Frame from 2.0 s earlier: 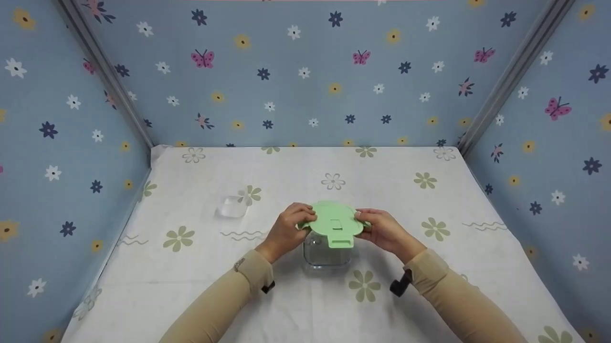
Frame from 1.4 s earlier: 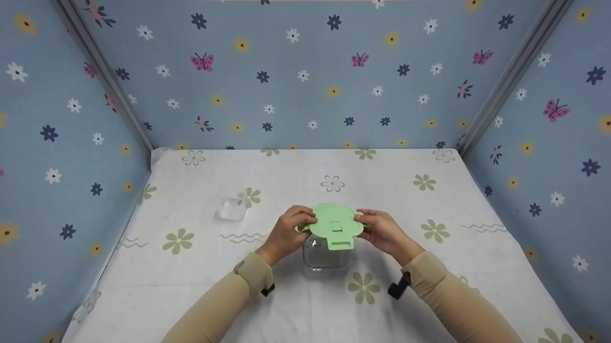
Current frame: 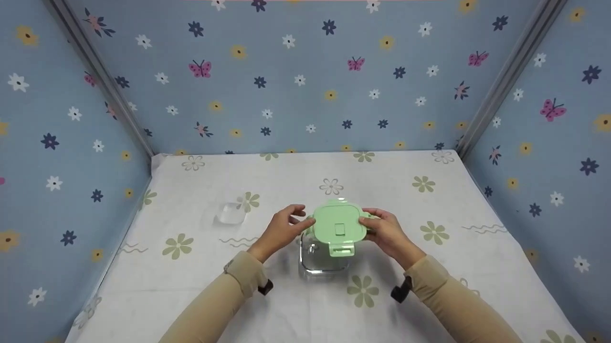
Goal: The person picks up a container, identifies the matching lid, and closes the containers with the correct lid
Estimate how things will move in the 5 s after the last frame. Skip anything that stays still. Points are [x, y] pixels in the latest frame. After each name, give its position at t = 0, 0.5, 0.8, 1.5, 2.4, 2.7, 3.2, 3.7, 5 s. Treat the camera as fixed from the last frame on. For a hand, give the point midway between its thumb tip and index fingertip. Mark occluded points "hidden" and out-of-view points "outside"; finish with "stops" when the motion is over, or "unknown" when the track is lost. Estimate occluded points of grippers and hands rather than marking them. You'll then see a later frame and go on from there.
green plastic lid with clip flaps: [339, 225] [336, 226] [333, 228] [330, 238] [325, 249] stops
left hand: [304, 210] [305, 216] [305, 219] [301, 225] [297, 237] [296, 239] [296, 239] [298, 231] [307, 224]
right hand: [352, 211] [348, 212] [345, 215] [342, 226] [338, 237] [338, 239] [338, 239] [338, 234] [332, 225]

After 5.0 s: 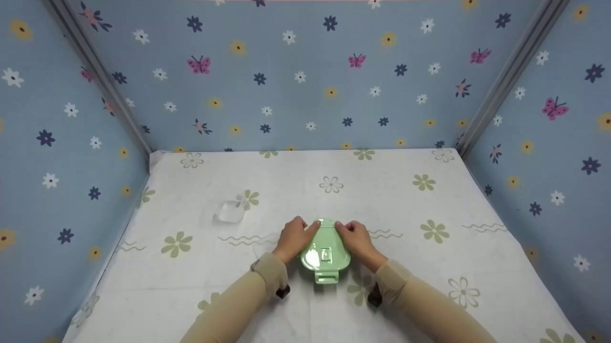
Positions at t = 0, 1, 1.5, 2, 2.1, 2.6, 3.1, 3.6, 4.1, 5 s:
left hand: [307, 222] [307, 221] [303, 220] [311, 228] [311, 230] [308, 239] [307, 240] [309, 234] [313, 224] [315, 227]
right hand: [333, 224] [332, 224] [332, 223] [328, 231] [328, 233] [330, 239] [331, 239] [331, 238] [337, 232] [342, 238]

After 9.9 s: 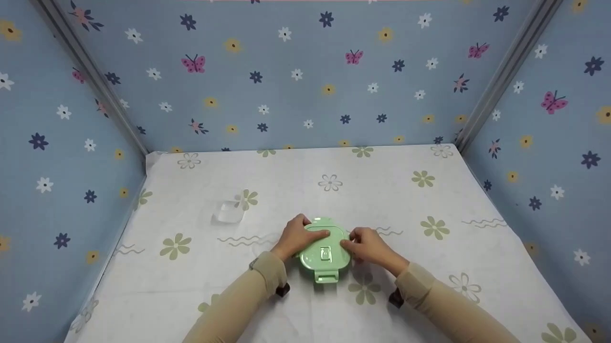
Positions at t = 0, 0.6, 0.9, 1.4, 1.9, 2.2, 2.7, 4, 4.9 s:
left hand: [313, 225] [301, 216] [299, 217] [299, 218] [300, 218] [300, 218] [300, 219] [296, 238] [295, 243]
right hand: [337, 239] [328, 227] [321, 224] stops

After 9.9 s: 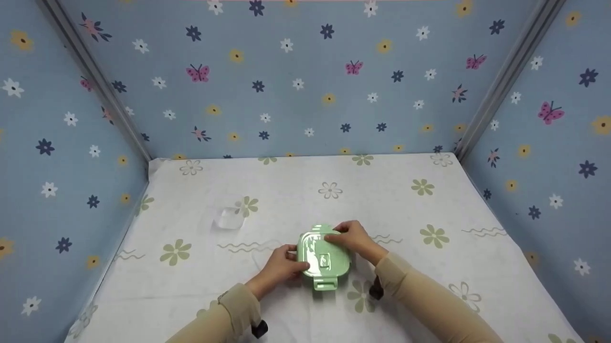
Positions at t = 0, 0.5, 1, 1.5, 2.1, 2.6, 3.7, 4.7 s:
left hand: [298, 252] [298, 249] [300, 239] [303, 231] [306, 230] [307, 230] [298, 231] [300, 245]
right hand: [321, 232] [324, 231] [330, 229] [336, 229] [340, 235] [342, 237] [342, 227] [328, 225]

